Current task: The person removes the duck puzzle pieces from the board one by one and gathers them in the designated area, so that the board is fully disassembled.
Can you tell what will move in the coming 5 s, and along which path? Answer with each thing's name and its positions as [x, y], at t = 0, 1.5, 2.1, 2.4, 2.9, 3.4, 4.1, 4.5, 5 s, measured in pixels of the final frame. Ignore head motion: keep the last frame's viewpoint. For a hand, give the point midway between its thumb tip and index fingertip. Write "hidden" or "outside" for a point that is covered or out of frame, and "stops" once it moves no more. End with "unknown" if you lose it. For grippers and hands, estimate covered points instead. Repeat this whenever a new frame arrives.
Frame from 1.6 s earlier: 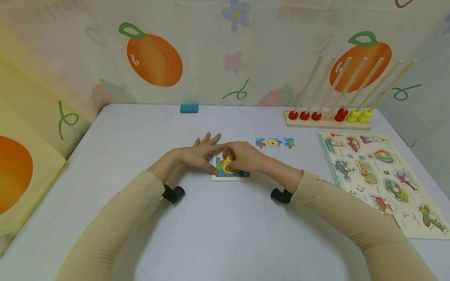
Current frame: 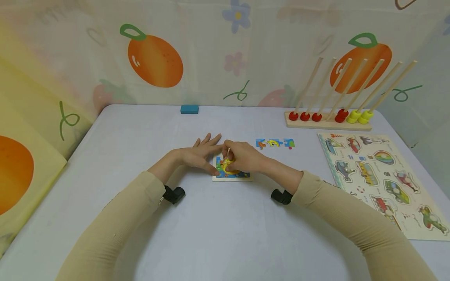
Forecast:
blue and yellow puzzle piece: [221, 161] [222, 159] [241, 149] [252, 146] [259, 148] [261, 155] stops
thin wooden toothpick: [228, 153] hidden [255, 139] hidden hidden hidden hidden hidden hidden
right hand: [221, 163] [221, 156] [240, 147] [250, 144] [258, 146] [258, 151] stops

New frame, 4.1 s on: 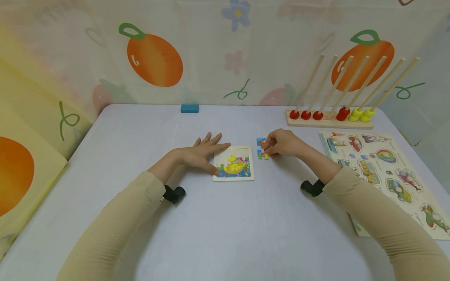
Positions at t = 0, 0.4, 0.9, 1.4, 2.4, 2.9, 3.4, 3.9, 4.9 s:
right hand: [261, 152] [262, 151] [261, 150] [250, 151] [230, 162] stops

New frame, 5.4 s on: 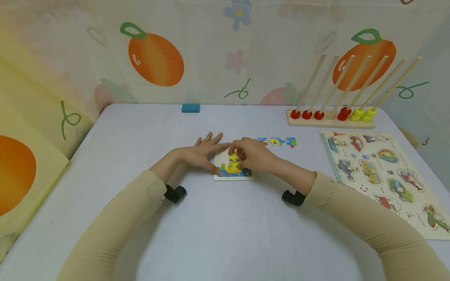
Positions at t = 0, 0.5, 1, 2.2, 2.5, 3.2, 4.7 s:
yellow puzzle piece: [233, 160] [234, 160] [234, 160] [252, 145] [260, 142] [275, 145] [279, 154]
right hand: [229, 162] [229, 161] [229, 157] [248, 141] [255, 138] [270, 140] [273, 150]

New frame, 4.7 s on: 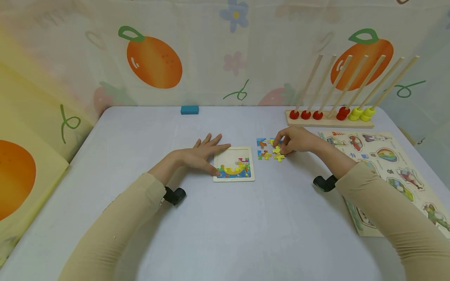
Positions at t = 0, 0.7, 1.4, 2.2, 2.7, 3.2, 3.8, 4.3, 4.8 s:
right hand: [273, 150] [274, 149] [267, 146] [249, 156] [241, 162] [238, 163] stops

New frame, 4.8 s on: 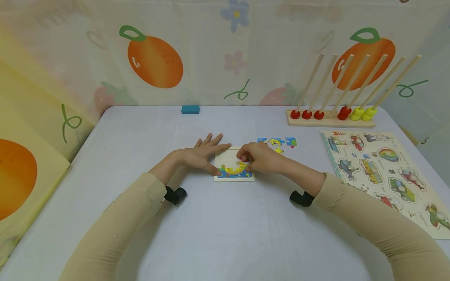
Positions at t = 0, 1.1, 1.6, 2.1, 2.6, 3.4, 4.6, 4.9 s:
pink, yellow and blue puzzle piece: [245, 163] [245, 160] [245, 161] [245, 160] [249, 154] [277, 146] [294, 153] [295, 154]
thin wooden toothpick: hidden hidden hidden [247, 152] [253, 147] [287, 138] [298, 145] hidden
right hand: [238, 164] [240, 162] [239, 163] [239, 160] [246, 153] [271, 145] [290, 151] [289, 152]

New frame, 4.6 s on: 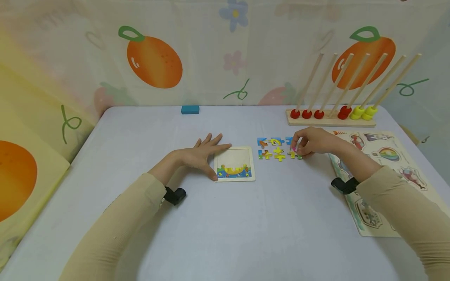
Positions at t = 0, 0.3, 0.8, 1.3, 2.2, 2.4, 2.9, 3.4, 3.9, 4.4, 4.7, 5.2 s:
right hand: [290, 151] [289, 152] [289, 152] [289, 151] [274, 149] [263, 151] [239, 158] [225, 166] [219, 170] stops

